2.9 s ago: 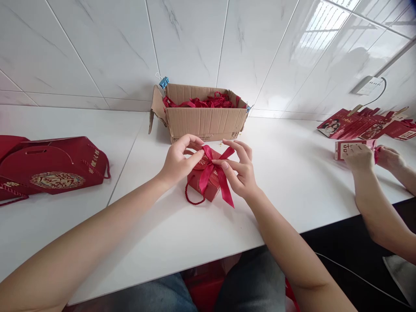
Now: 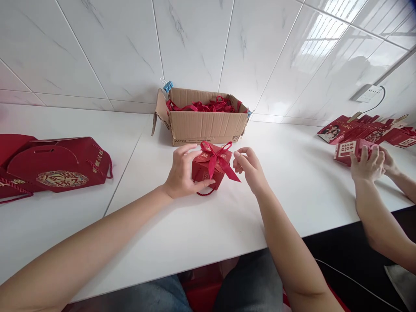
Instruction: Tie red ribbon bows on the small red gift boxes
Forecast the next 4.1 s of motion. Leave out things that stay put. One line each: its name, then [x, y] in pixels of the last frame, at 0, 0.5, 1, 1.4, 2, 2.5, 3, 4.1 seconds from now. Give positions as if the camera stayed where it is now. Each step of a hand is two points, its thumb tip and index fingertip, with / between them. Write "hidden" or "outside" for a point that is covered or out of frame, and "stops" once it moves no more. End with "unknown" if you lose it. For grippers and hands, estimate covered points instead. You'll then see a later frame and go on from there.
red gift box with ribbon bow: [211, 167] [212, 167] [212, 165] [273, 141] [293, 135] stops
red gift box with gold emblem: [63, 166] [63, 166] [63, 166] [63, 166] [63, 166] [63, 166] [62, 166] [203, 153]
left hand: [212, 182]/[203, 152] [198, 164]/[200, 163] [198, 171]/[193, 150] [198, 168]/[190, 147] [198, 172]/[197, 154] [205, 180]/[207, 165] [203, 178]/[206, 165] [215, 201]/[223, 200]
right hand: [234, 152]/[236, 156] [234, 159]/[237, 155] [216, 181]/[233, 138] [257, 155]/[299, 147] [245, 157]/[275, 145] [102, 163]/[139, 113] [64, 177]/[84, 127] [213, 120]/[213, 105]

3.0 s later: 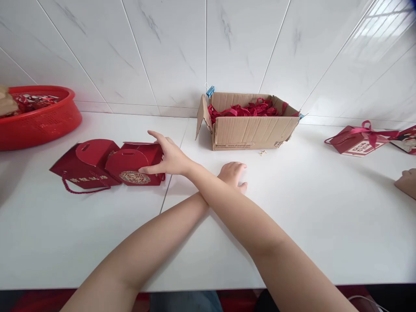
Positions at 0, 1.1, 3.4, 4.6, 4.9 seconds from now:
red gift box with gold emblem: [135, 165] [250, 158] stops
red satin ribbon: hidden hidden outside [282, 167] [302, 164]
left hand: [245, 184]/[249, 170] [262, 211]/[271, 211] [263, 211]/[271, 209] [246, 171]/[239, 156] [240, 159]/[234, 142]
right hand: [138, 175]/[149, 131] [262, 122]/[262, 106] outside [287, 169]/[286, 171] [306, 163]/[305, 168]

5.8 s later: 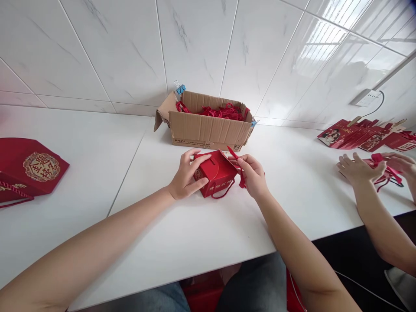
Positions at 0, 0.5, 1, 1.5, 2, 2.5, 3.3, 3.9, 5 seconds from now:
red gift box with gold emblem: [216, 174] [213, 170] [216, 175] [219, 179] [221, 181] [221, 183] [225, 189] [228, 192] [228, 196]
red satin ribbon: [238, 163] [242, 160] [242, 163] [243, 169] [241, 171] [237, 174] [233, 175] [238, 175] [238, 176]
left hand: [208, 182]/[210, 155] [203, 179]/[202, 147] [203, 182]/[210, 152] [206, 187]/[215, 156] [210, 183]/[217, 154] [208, 165]/[204, 155] [210, 171]/[208, 160] [211, 171]/[208, 162] [214, 177]/[213, 168]
right hand: [239, 158]/[237, 165] [244, 160]/[247, 165] [250, 168]/[252, 171] [242, 165]/[246, 175] [237, 167]/[240, 173] [233, 173]/[233, 169] [236, 180]/[229, 170] [243, 184]/[238, 177] [246, 184]/[235, 173]

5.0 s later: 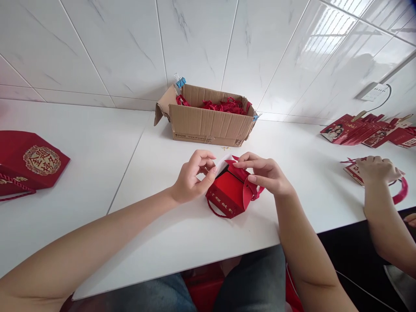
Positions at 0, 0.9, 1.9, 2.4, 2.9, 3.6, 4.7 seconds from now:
red gift box with gold emblem: [229, 190] [229, 195] [229, 195] [204, 185] [204, 188] [216, 181] [216, 181]
red satin ribbon: [239, 170] [233, 176] [190, 149] [169, 137] [176, 136] [192, 115] [208, 117]
left hand: [215, 170]/[214, 161] [218, 146]/[213, 160] unknown
right hand: [247, 178]/[237, 166] [252, 178]/[240, 170] [250, 162]/[255, 176] [225, 189]/[233, 191] [227, 142]/[256, 154] [213, 123]/[235, 144] [260, 72]/[236, 98]

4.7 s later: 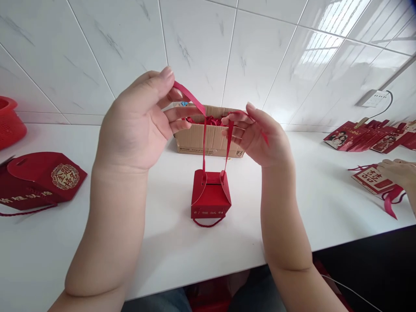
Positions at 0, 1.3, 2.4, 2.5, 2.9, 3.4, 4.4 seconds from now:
red satin ribbon: [205, 139] [227, 128] [234, 132] [234, 132] [235, 133] [232, 134] [233, 141]
left hand: [172, 71]/[170, 90] [213, 106]/[209, 122] [218, 163]/[199, 167] [216, 150]/[196, 151] [211, 140]/[208, 147] [222, 155]/[212, 161] [230, 150]/[223, 148]
right hand: [247, 101]/[230, 120] [225, 116]/[219, 110] [239, 106]/[229, 128] [240, 106]/[231, 130] [241, 106]/[231, 131] [238, 110]/[226, 131] [234, 134]/[234, 148]

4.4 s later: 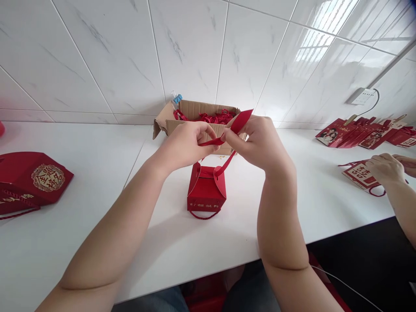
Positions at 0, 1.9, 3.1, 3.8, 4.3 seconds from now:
red satin ribbon: [224, 139] [207, 169] [207, 172] stops
right hand: [225, 132]/[226, 146] [244, 155]/[248, 162] [217, 174]/[217, 173] [219, 172]/[217, 172] [225, 177]/[217, 175]

